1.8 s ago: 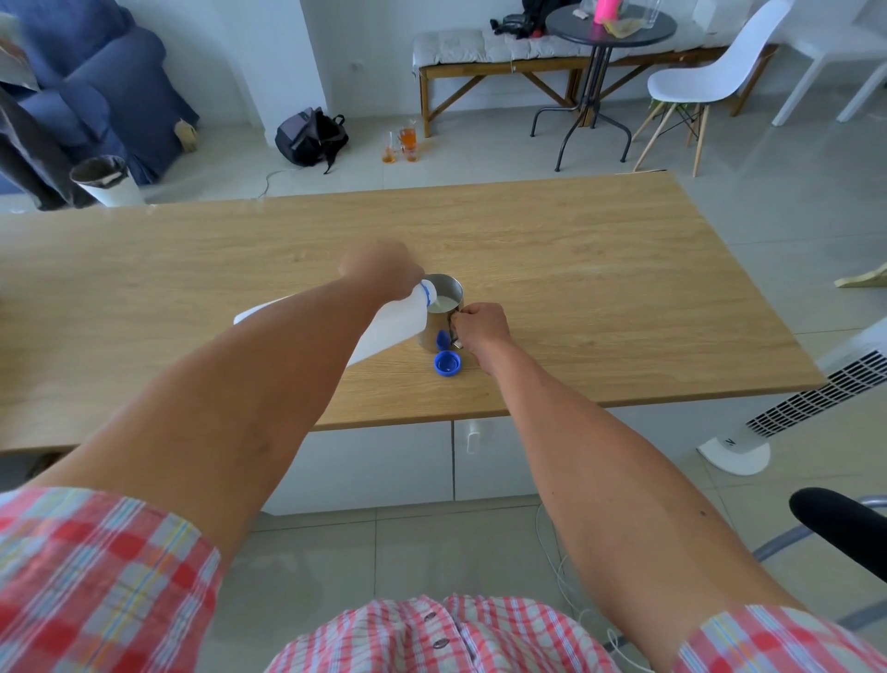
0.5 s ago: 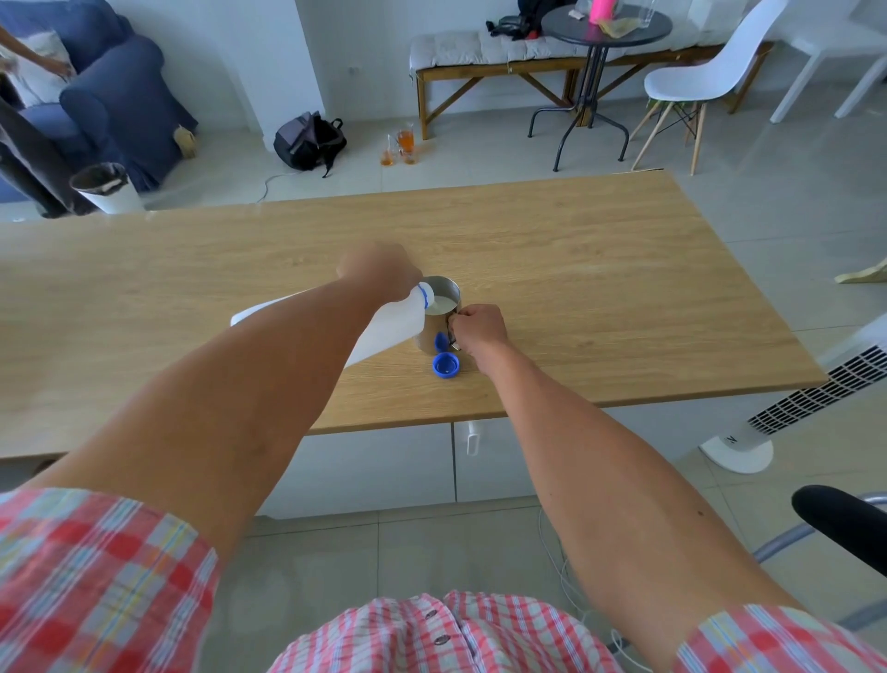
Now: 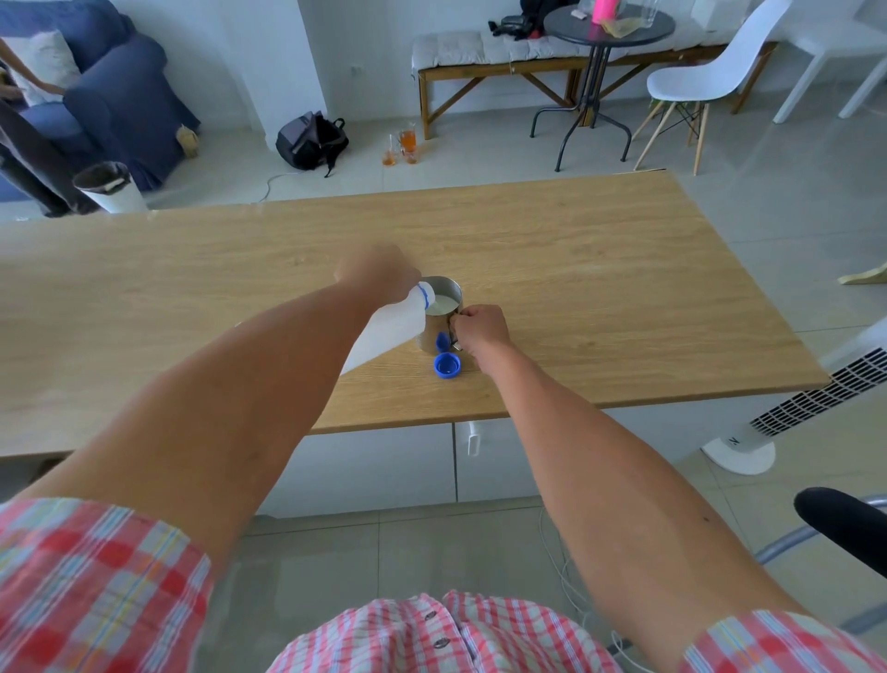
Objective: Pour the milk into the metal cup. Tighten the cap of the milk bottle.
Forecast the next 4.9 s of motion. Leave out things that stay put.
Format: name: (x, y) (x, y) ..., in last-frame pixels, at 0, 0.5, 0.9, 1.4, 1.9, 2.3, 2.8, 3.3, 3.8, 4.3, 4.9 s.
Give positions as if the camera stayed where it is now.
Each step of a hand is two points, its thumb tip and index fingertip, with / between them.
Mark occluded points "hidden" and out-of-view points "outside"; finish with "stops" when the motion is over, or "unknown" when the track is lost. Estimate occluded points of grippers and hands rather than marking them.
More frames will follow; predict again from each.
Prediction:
white plastic milk bottle: (366, 333) (358, 351) (340, 320) (343, 323) (339, 325) (329, 326) (336, 324) stops
blue bottle cap: (448, 365) (448, 365) (448, 365) (449, 364) (380, 270) (334, 254) (317, 259) (311, 258) (324, 256) (314, 256) (311, 249)
left hand: (405, 272)/(390, 283) (364, 270)/(353, 291) (297, 267)/(291, 297) (290, 285)/(306, 331) (292, 284)/(305, 334) (288, 281)/(302, 330) (292, 282)/(304, 330) (287, 281)/(308, 331) (280, 282)/(304, 329) (285, 285)/(306, 329) (278, 291)/(310, 326)
right hand: (462, 328)/(458, 329) (462, 323)/(457, 334) (452, 362)/(474, 348) (434, 374)/(455, 364) (375, 296)/(385, 275) (331, 280)/(331, 254) (318, 275)/(323, 258) (292, 269)/(322, 241) (348, 262)/(301, 255) (312, 285)/(324, 260) (287, 235)/(336, 251)

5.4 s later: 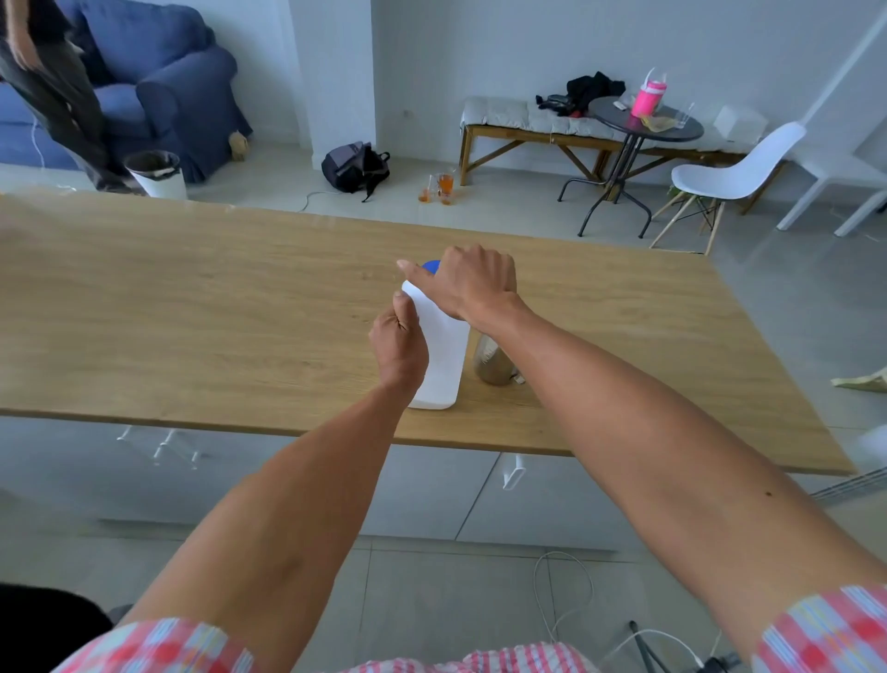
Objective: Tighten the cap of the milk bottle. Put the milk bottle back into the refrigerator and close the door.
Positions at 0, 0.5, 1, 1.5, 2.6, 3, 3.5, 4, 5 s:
white plastic milk bottle: (439, 343) (441, 342) (436, 346) (338, 464) hidden hidden hidden hidden hidden
blue bottle cap: (432, 268) (443, 265) (429, 264) (269, 359) hidden hidden hidden hidden hidden
left hand: (397, 296)/(409, 334) (401, 285)/(406, 327) (389, 297)/(395, 343) (247, 416)/(285, 481) unknown
right hand: (406, 256)/(459, 288) (487, 320)/(473, 341) (462, 338)/(434, 368) (349, 413)/(333, 444) unknown

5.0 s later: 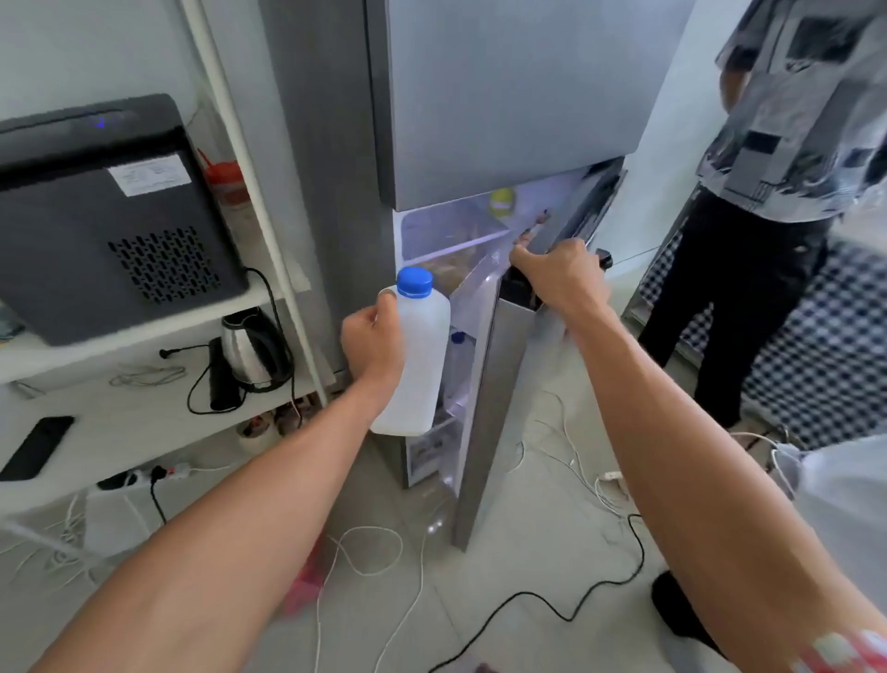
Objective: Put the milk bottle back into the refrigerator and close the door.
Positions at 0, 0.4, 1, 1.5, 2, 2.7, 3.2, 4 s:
white plastic milk bottle: (413, 358) (477, 384) (536, 360) (562, 380) (543, 381) (543, 381) hidden hidden
blue bottle cap: (414, 280) (468, 314) (492, 335) (535, 351) (568, 357) (568, 357) hidden hidden
gray lower refrigerator door: (534, 354) (588, 367) (615, 356) (623, 354) (618, 356) (565, 360) (536, 356) (534, 323)
left hand: (388, 298)/(381, 329) (442, 324)/(460, 345) (476, 347)/(489, 354) (519, 367)/(527, 371) (530, 375)/(538, 385) (510, 312)/(520, 317) (445, 281)/(458, 308) (481, 265)/(443, 235)
right hand: (514, 249)/(539, 277) (648, 299)/(660, 304) (677, 296)/(685, 284) (680, 298)/(686, 285) (675, 297)/(680, 286) (606, 273)/(602, 289) (546, 268)/(545, 255) (492, 261)/(490, 222)

